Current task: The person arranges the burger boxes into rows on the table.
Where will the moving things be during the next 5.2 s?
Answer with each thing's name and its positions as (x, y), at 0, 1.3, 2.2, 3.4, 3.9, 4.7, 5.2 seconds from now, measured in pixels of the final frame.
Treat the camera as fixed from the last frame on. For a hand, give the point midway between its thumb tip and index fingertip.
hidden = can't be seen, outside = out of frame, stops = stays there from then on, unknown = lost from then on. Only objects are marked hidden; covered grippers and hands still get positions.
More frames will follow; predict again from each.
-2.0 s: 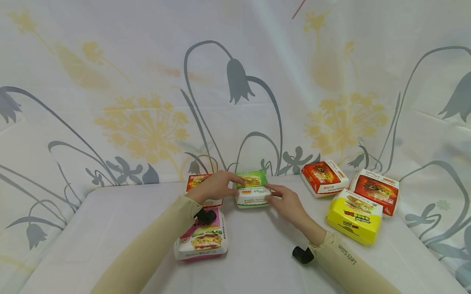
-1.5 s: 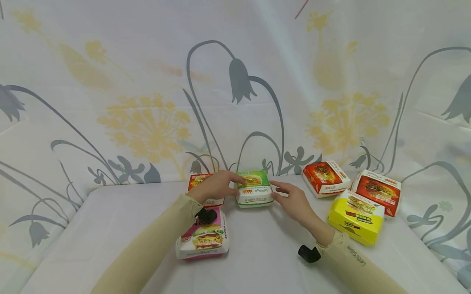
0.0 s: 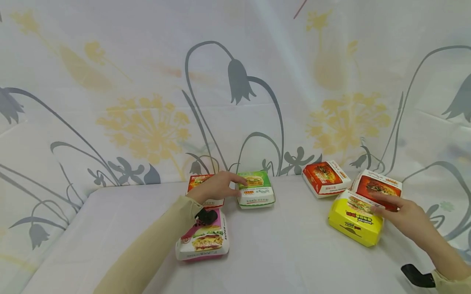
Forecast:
yellow and white burger box: (356, 217) (324, 228) (284, 234) (273, 235) (268, 234) stops
left hand: (247, 190) (247, 190) (246, 190) (246, 195) (256, 218) stops
right hand: (372, 200) (334, 215) (296, 220) (284, 219) (279, 218) (283, 220) (287, 227)

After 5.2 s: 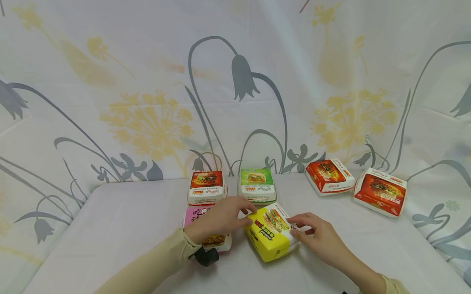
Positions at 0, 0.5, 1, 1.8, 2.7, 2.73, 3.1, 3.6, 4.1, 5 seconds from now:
left hand: (257, 217) (262, 219) (269, 224) (269, 224) (261, 218) (261, 217) (259, 215) (261, 214) (265, 221) (266, 228)
right hand: (289, 225) (289, 225) (288, 223) (282, 211) (288, 220) (289, 220) (290, 224) (283, 228) (280, 228) (278, 225)

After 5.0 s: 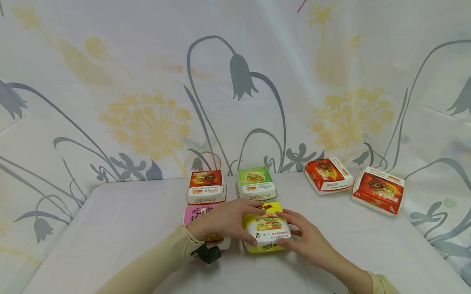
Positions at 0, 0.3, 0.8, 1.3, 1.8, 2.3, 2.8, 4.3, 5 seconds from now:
small red and white burger box: (328, 175) (328, 175) (328, 175) (328, 175) (328, 175) (328, 176) (324, 176) (306, 181) (301, 180)
right hand: (277, 224) (281, 221) (300, 204) (324, 185) (336, 166) (334, 163) (330, 170) (314, 177) (311, 176)

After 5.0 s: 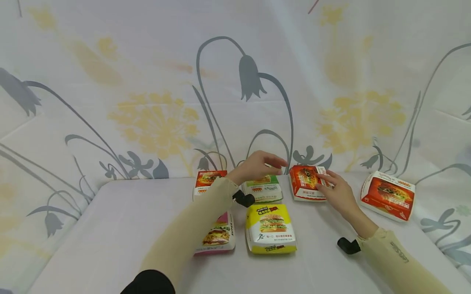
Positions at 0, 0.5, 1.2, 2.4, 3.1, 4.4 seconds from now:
left hand: (285, 169) (297, 178) (301, 184) (303, 183) (304, 186) (306, 186)
right hand: (318, 178) (317, 179) (319, 180) (320, 183) (323, 186) (324, 186)

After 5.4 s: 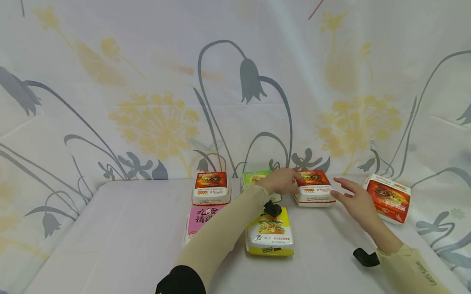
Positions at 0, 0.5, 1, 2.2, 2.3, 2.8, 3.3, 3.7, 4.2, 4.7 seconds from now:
large red and white burger box: (387, 198) (382, 199) (381, 200) (359, 224) (358, 225) (349, 232) (343, 236) (340, 236) stops
left hand: (304, 187) (305, 187) (305, 187) (305, 186) (305, 186) (304, 185) (304, 186) (305, 186) (309, 185) (318, 213)
right hand: (333, 184) (370, 173) (380, 182) (365, 204) (364, 206) (355, 213) (350, 218) (347, 216) stops

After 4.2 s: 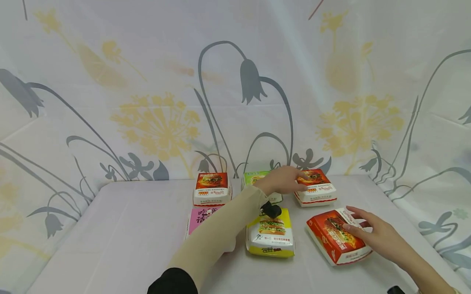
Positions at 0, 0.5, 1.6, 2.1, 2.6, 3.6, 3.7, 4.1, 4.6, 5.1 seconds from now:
left hand: (310, 185) (319, 214) (325, 230) (326, 233) (325, 232) (316, 224) (316, 223) (317, 222) (321, 222) (324, 219)
right hand: (346, 215) (345, 216) (346, 215) (343, 217) (341, 219) (344, 225) (344, 224) (343, 227) (341, 225) (341, 221)

